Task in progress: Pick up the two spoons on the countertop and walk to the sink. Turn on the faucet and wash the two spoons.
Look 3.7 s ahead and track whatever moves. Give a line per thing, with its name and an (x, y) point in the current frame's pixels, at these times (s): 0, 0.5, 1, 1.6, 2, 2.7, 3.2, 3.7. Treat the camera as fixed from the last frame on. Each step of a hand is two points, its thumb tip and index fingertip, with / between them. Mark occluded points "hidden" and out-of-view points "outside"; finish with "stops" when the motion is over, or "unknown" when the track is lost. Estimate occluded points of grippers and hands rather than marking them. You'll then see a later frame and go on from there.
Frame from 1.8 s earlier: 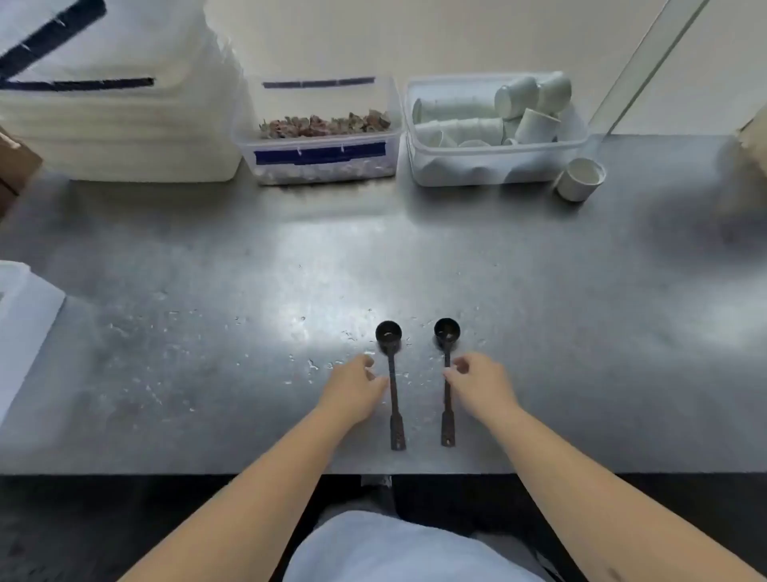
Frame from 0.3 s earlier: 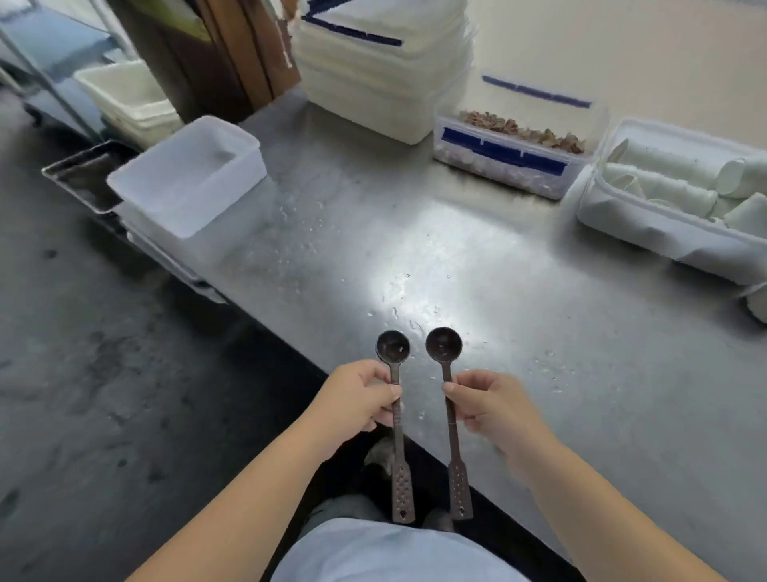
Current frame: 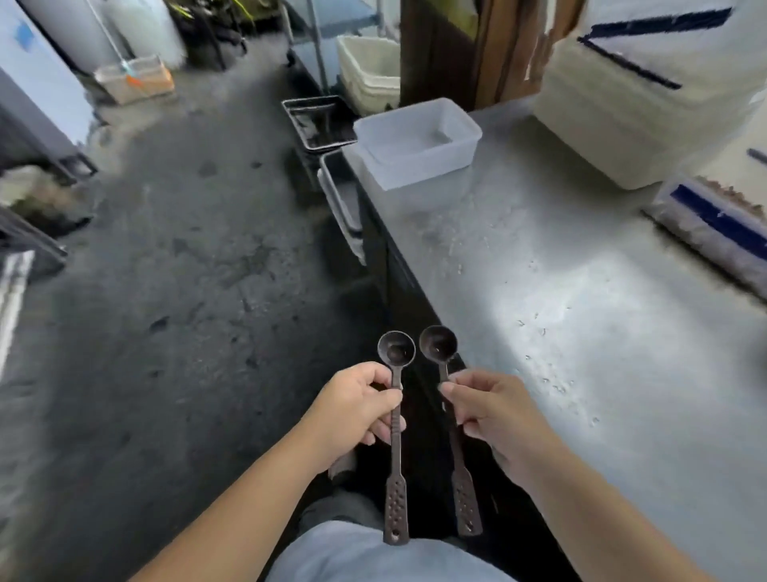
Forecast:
dark brown long-handled measuring spoon: (395, 434) outside outside outside outside outside outside outside
dark brown long-handled measuring spoon: (453, 430) (52, 400) outside outside outside outside outside outside
left hand: (395, 394)/(400, 395) (16, 400)/(27, 398) outside outside outside outside outside outside
right hand: (439, 385)/(440, 401) (69, 371)/(57, 379) outside outside outside outside outside outside

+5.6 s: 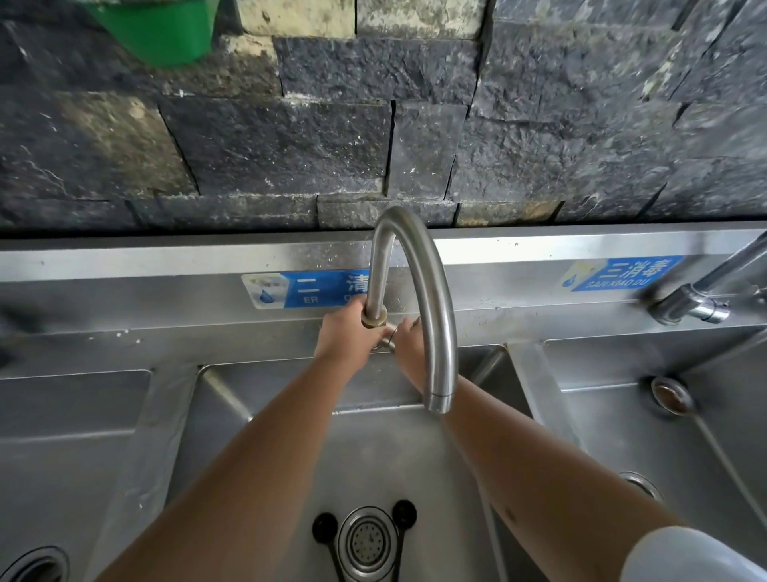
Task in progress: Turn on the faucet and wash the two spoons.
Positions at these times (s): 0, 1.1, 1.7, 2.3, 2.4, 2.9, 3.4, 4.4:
dark brown long-handled measuring spoon: (399, 554) (399, 554) (399, 554) outside outside outside outside outside
left hand: (387, 322)/(379, 307) (385, 330)/(376, 305) (395, 549)/(403, 556) outside outside (418, 574)/(408, 528) outside/(436, 575) (421, 523)/(435, 537)
right hand: (405, 319)/(402, 331) (398, 326)/(392, 346) (399, 530)/(392, 537) (384, 577)/outside outside outside outside outside

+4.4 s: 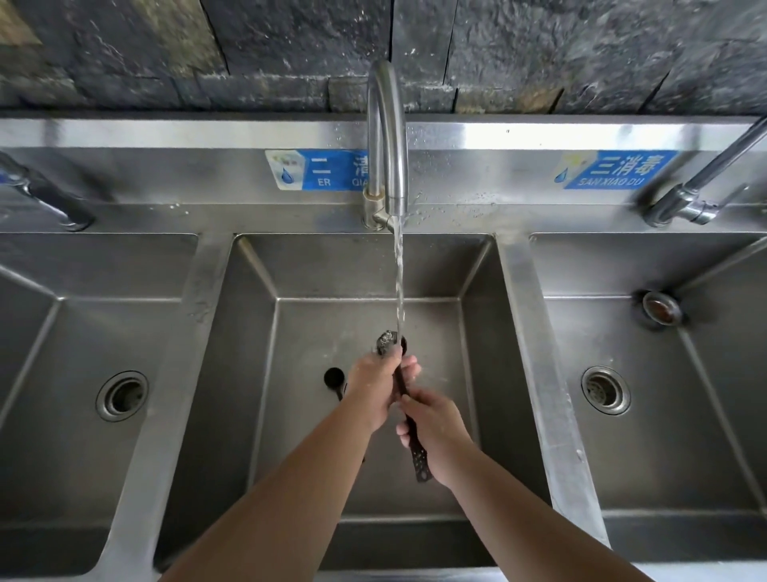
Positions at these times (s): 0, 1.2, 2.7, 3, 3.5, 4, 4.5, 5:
dark brown long-handled measuring spoon: (406, 408) (399, 357) (394, 285) (403, 402) (459, 470) (615, 426) (639, 439) (582, 452)
left hand: (400, 348)/(409, 358) (399, 337)/(410, 340) (392, 281)/(406, 278) (402, 392)/(409, 393) (451, 451)/(454, 450) (601, 405)/(613, 409) (635, 428)/(645, 433) (585, 444)/(582, 440)
right hand: (400, 402)/(391, 399) (389, 358)/(384, 356) (388, 291)/(377, 290) (396, 406)/(385, 409) (451, 466)/(445, 463) (600, 429)/(596, 444) (638, 438)/(643, 446) (588, 459)/(584, 457)

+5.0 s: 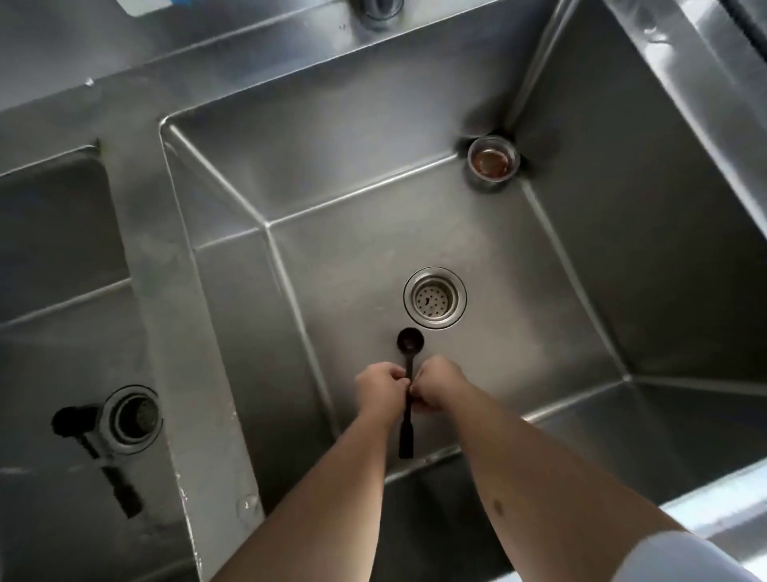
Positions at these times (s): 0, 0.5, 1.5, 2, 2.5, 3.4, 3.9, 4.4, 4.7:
dark brown long-handled measuring spoon: (102, 462) (102, 462) (102, 462) (81, 486) (21, 566) (21, 547) outside outside outside
dark brown long-handled measuring spoon: (409, 392) (375, 386) stops
left hand: (407, 383)/(408, 377) (333, 322)/(316, 292) (46, 481)/(59, 472) (78, 470)/(80, 470) (12, 543)/outside (20, 448)/(17, 455) outside/(3, 452) outside outside
right hand: (415, 400)/(414, 396) (336, 372)/(378, 296) (74, 478)/(91, 467) (76, 492)/(65, 501) outside outside outside outside outside

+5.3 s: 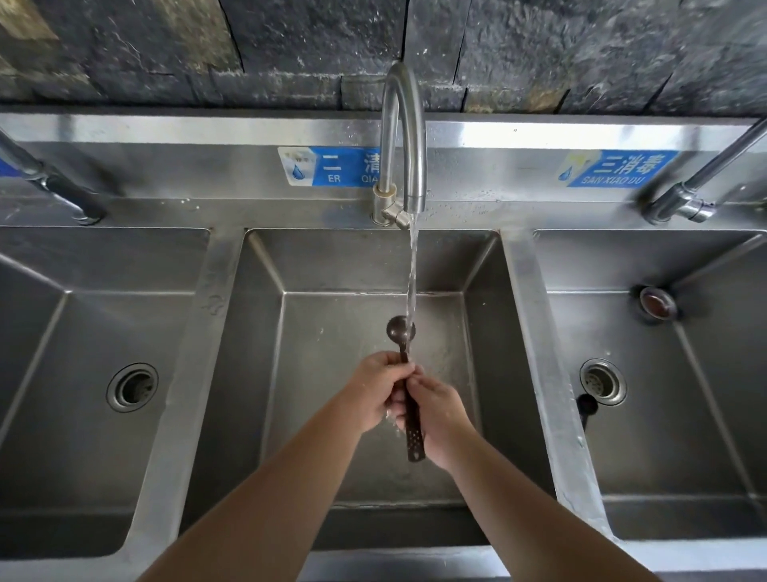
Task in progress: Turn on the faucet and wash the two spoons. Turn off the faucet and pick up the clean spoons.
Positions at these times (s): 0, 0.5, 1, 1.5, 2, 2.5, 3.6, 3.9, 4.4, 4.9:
dark brown long-handled measuring spoon: (409, 388) (415, 405) (405, 290) (408, 353) (448, 438) (587, 407) (555, 424) stops
left hand: (416, 368)/(421, 374) (409, 390)/(422, 390) (403, 292)/(413, 281) (407, 346)/(416, 344) (450, 424)/(457, 431) (591, 386)/(594, 393) (557, 414)/(556, 410) (565, 411)/(552, 403) (593, 320)/(570, 294) (421, 271)/(396, 243)
right hand: (408, 381)/(389, 383) (413, 405)/(395, 401) (400, 297)/(388, 298) (407, 354)/(394, 356) (450, 428)/(433, 436) (589, 400)/(579, 412) (567, 418)/(561, 426) (577, 426)/(578, 433) (585, 336)/(580, 310) (418, 286)/(418, 270)

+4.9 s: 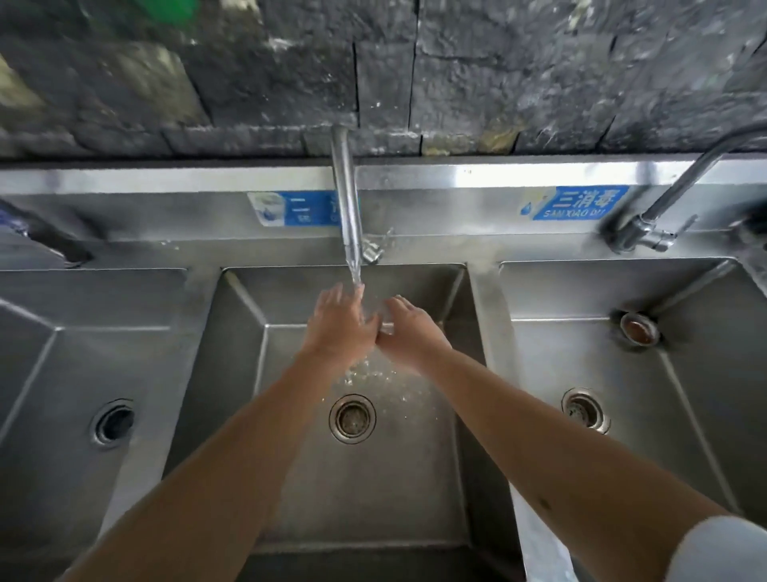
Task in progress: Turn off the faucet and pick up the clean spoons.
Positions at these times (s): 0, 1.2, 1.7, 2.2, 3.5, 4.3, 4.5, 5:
dark brown long-handled measuring spoon: (537, 456) (537, 456) (537, 456) (537, 456) (537, 456) (537, 456) (538, 456) (597, 422)
dark brown long-handled measuring spoon: (570, 467) (570, 467) (570, 467) (570, 467) (570, 467) (570, 467) (570, 472) (677, 451)
left hand: (379, 310)/(357, 281) (335, 266)/(360, 215) (341, 271)/(361, 215) (350, 285)/(359, 229) (607, 473)/(598, 427) (558, 449)/(544, 444) (546, 447)/(540, 448) (615, 410)/(619, 412)

